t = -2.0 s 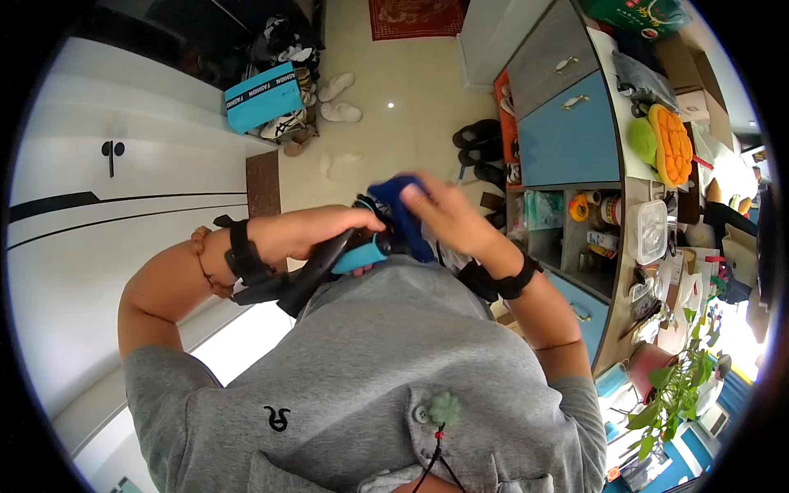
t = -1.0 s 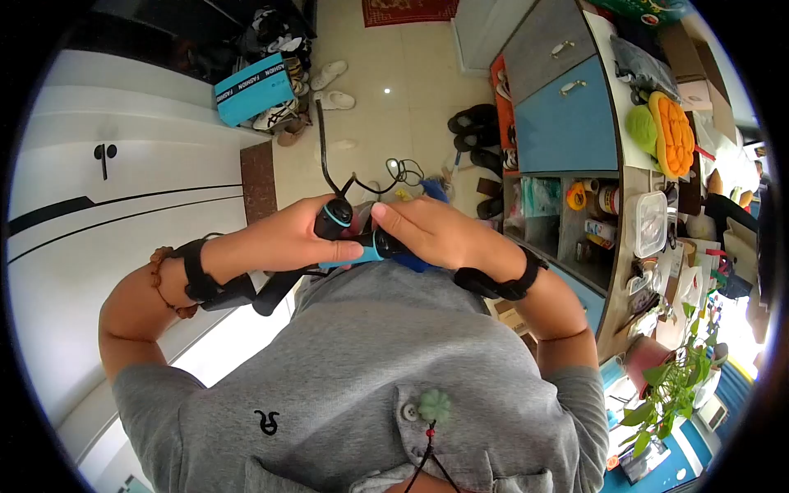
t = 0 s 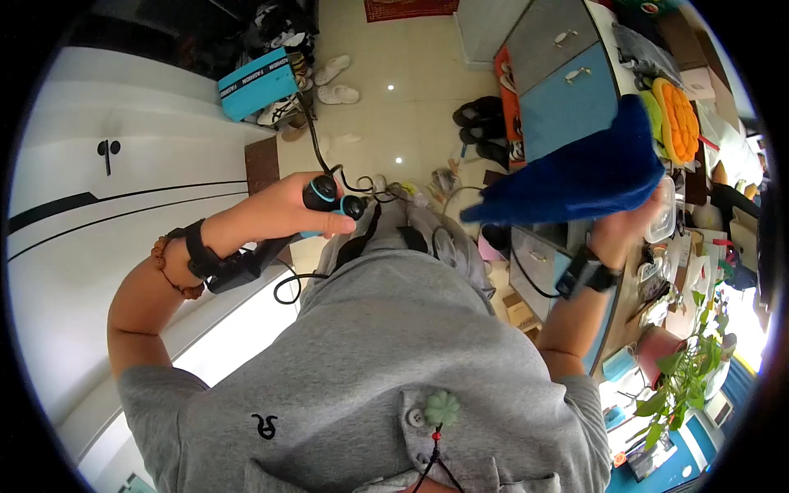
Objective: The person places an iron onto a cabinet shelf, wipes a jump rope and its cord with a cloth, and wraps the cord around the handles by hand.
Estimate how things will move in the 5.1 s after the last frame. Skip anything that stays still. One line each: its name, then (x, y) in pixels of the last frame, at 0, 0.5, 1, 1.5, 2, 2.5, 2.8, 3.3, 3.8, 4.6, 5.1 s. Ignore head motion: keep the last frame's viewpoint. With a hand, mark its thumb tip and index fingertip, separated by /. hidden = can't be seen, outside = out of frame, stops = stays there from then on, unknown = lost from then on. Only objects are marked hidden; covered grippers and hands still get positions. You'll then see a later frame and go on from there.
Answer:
black and blue jump rope: (330, 202) (334, 180) (320, 170) (324, 169) (335, 205) (265, 195) (220, 167) (291, 161) (330, 158) (233, 175) (244, 174)
dark blue cloth: (586, 173) (542, 165) (507, 165) (517, 195) (391, 202) (476, 190) (527, 187) (367, 145) (416, 161) (562, 197) (358, 173)
left hand: (348, 227)/(341, 210) (362, 204)/(352, 181) (343, 171)/(339, 164) (348, 176)/(345, 170) (348, 237)/(334, 217) (263, 229)/(271, 197) (231, 190)/(232, 173) (310, 180)/(310, 144) (310, 162)/(291, 170) (197, 177)/(198, 193) (310, 191)/(296, 184)
right hand: (654, 162)/(631, 132) (568, 157)/(577, 139) (559, 131)/(545, 139) (537, 188)/(510, 161) (368, 221)/(350, 205) (464, 224)/(436, 200) (510, 214)/(491, 172) (342, 193)/(307, 155) (397, 188)/(375, 165) (587, 198)/(581, 188) (345, 202)/(329, 172)

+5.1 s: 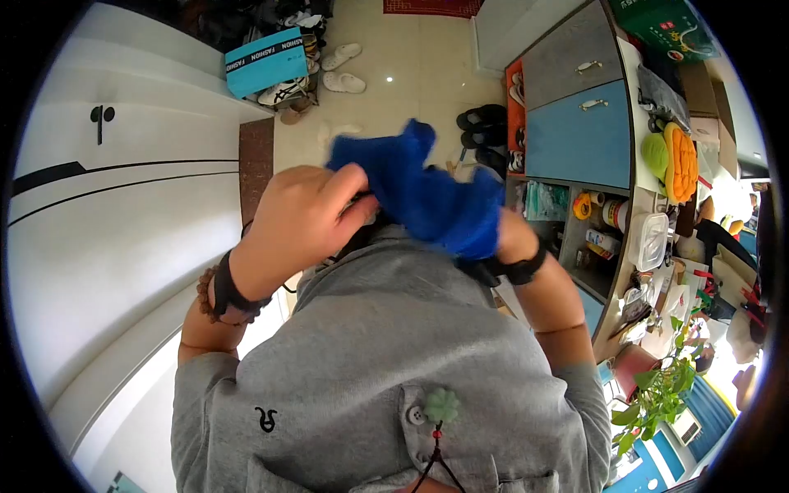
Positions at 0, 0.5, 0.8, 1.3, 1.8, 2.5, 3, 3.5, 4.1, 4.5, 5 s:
black and blue jump rope: (280, 168) (305, 172) (265, 172) (301, 154) (386, 162) (382, 158) (414, 155) (421, 156) (347, 123) (398, 177) (451, 193)
dark blue cloth: (422, 191) (472, 197) (535, 211) (491, 194) (462, 184) (545, 199) (501, 182) (484, 181) (533, 153) (456, 130) (459, 169)
left hand: (366, 202)/(353, 193) (235, 158)/(223, 167) (182, 158)/(183, 171) (259, 142)/(264, 118) (381, 167)/(372, 140) (325, 136)/(333, 122) (366, 117)/(379, 114) (451, 173)/(440, 144) (333, 111)/(341, 118) (412, 161)/(419, 165) (446, 196)/(438, 201)
right hand: (405, 220)/(389, 185) (456, 233)/(429, 185) (526, 231)/(510, 190) (481, 212)/(464, 175) (446, 214)/(425, 184) (534, 215)/(521, 184) (484, 188)/(473, 171) (455, 189)/(449, 167) (595, 156)/(573, 138) (460, 183)/(459, 142) (479, 178)/(498, 180)

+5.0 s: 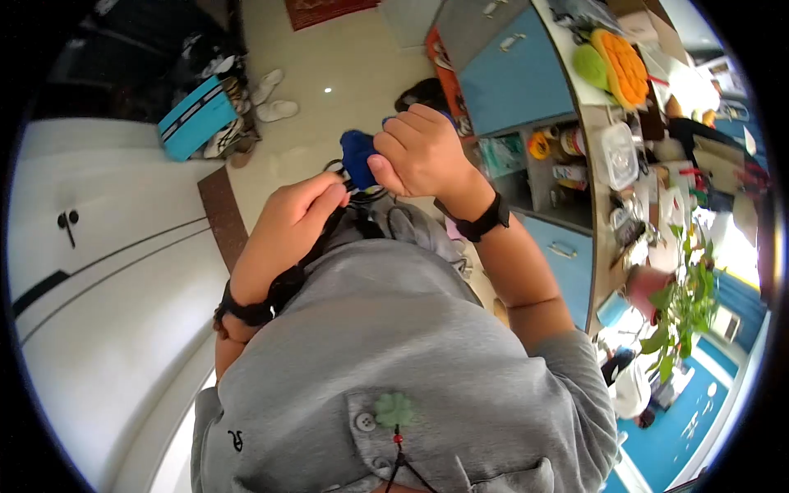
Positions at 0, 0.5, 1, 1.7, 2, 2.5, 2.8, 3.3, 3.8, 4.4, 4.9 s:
black and blue jump rope: (349, 185) (329, 169) (334, 162) (333, 205) (350, 246) (335, 267) (331, 272) (341, 313) (341, 272) (299, 247) (347, 278)
dark blue cloth: (362, 158) (658, 225) (618, 220) (622, 238) stops
left hand: (344, 190)/(343, 197) (294, 160)/(300, 178) (291, 150)/(307, 158) (190, 188)/(209, 145) (250, 182)/(262, 175) (330, 291)/(310, 260) (324, 292)/(300, 270) (336, 341)/(321, 309) (340, 320)/(323, 285) (305, 274)/(289, 250) (354, 334)/(362, 311)
right hand: (371, 160)/(394, 153) (682, 218)/(686, 210) (639, 201)/(651, 197) (350, 202)/(360, 210) (348, 187)/(353, 222) (355, 187)/(361, 220) (404, 172)/(382, 196) (353, 246)/(331, 263) (329, 234)/(316, 224) (334, 277)/(350, 261) (326, 245)/(318, 237)

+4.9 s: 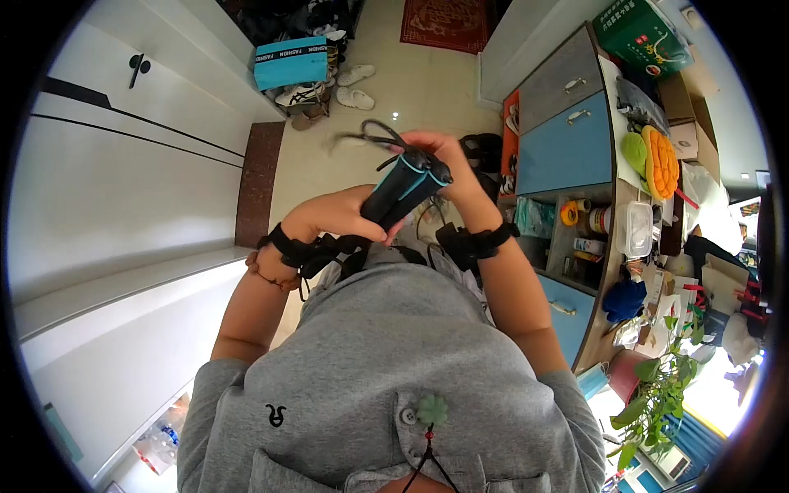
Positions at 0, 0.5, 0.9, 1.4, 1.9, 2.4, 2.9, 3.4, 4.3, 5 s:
black and blue jump rope: (404, 187) (362, 148) (384, 150) (413, 207) (391, 163) (416, 214) (367, 103) (421, 206) (426, 212) (407, 164)
left hand: (385, 240)/(401, 225) (367, 180)/(363, 176) (366, 176)/(364, 156) (380, 203)/(403, 179) (360, 178)/(365, 159) (377, 201)/(396, 182) (361, 137)/(352, 115) (384, 199)/(404, 178) (394, 195)/(407, 182) (382, 181)/(391, 167)
right hand: (400, 154)/(397, 146) (397, 190)/(409, 191) (404, 189)/(409, 184) (416, 183)/(418, 179) (403, 201)/(401, 188) (409, 211)/(410, 184) (403, 180)/(406, 186) (430, 189)/(442, 180) (430, 175)/(448, 165) (404, 194)/(396, 185)

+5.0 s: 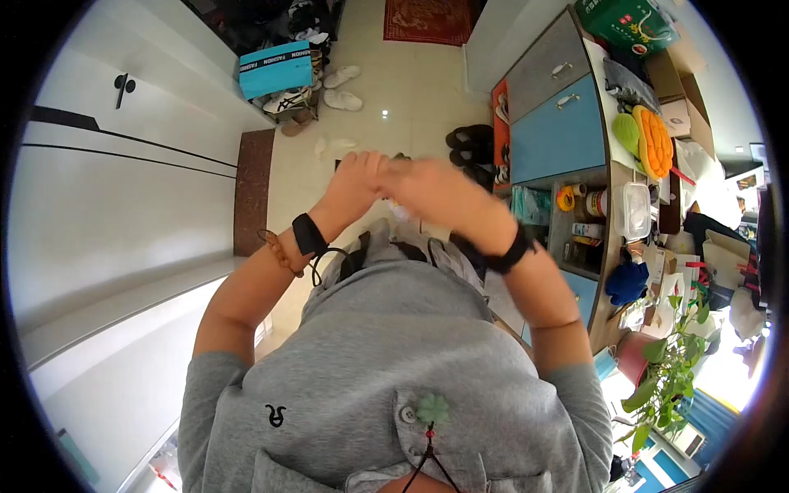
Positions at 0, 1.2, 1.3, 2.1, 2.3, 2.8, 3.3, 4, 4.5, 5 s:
black and blue jump rope: (397, 163) (390, 128) (391, 130) (380, 133) (384, 134) (390, 135) (385, 133) (381, 124) (380, 133) (381, 133)
left hand: (374, 181)/(381, 167) (398, 157)/(403, 145) (397, 163)/(404, 152) (391, 163)/(403, 154) (396, 170)/(406, 155) (383, 135)/(409, 147) (394, 150)/(390, 132) (382, 145)/(371, 125) (376, 143)/(387, 141) (386, 142)/(392, 142)
right hand: (395, 193)/(387, 185) (402, 176)/(405, 156) (400, 176)/(406, 149) (412, 175)/(420, 149) (400, 181)/(403, 155) (404, 161)/(430, 145) (407, 157)/(407, 145) (396, 155)/(397, 142) (393, 154)/(399, 156) (393, 151)/(398, 149)

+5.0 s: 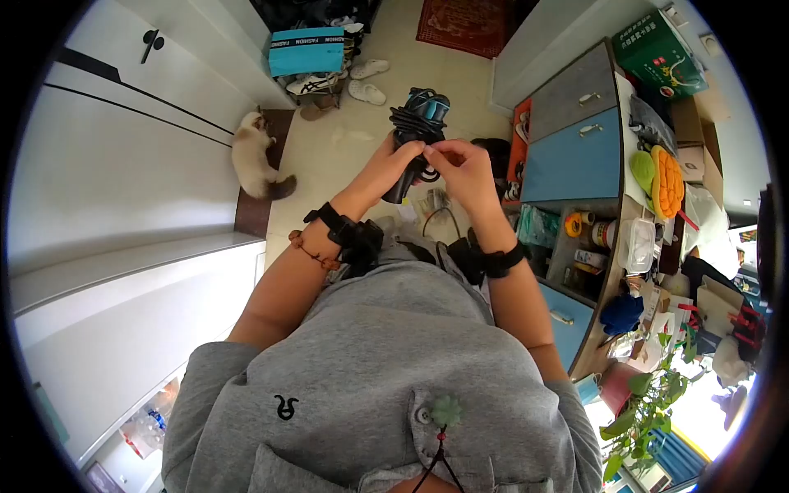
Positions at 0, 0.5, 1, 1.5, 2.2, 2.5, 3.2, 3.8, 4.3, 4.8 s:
black and blue jump rope: (417, 131) (406, 130) (395, 128) (401, 129) (414, 136) (416, 138) (418, 138) (408, 138) (407, 141) (417, 146)
left hand: (421, 140)/(425, 142) (409, 135)/(421, 145) (385, 116)/(414, 130) (391, 116)/(420, 134) (403, 116)/(435, 136) (406, 123)/(433, 142) (411, 127)/(435, 142) (404, 139)/(430, 147) (405, 142)/(428, 145) (423, 150)/(434, 162)
right hand: (426, 151)/(430, 150) (415, 195)/(418, 147) (429, 191)/(417, 159) (429, 192)/(428, 147) (440, 184)/(436, 158) (443, 177)/(441, 153) (431, 161)/(437, 167) (433, 157)/(446, 140) (424, 171)/(425, 141) (431, 168)/(438, 153)

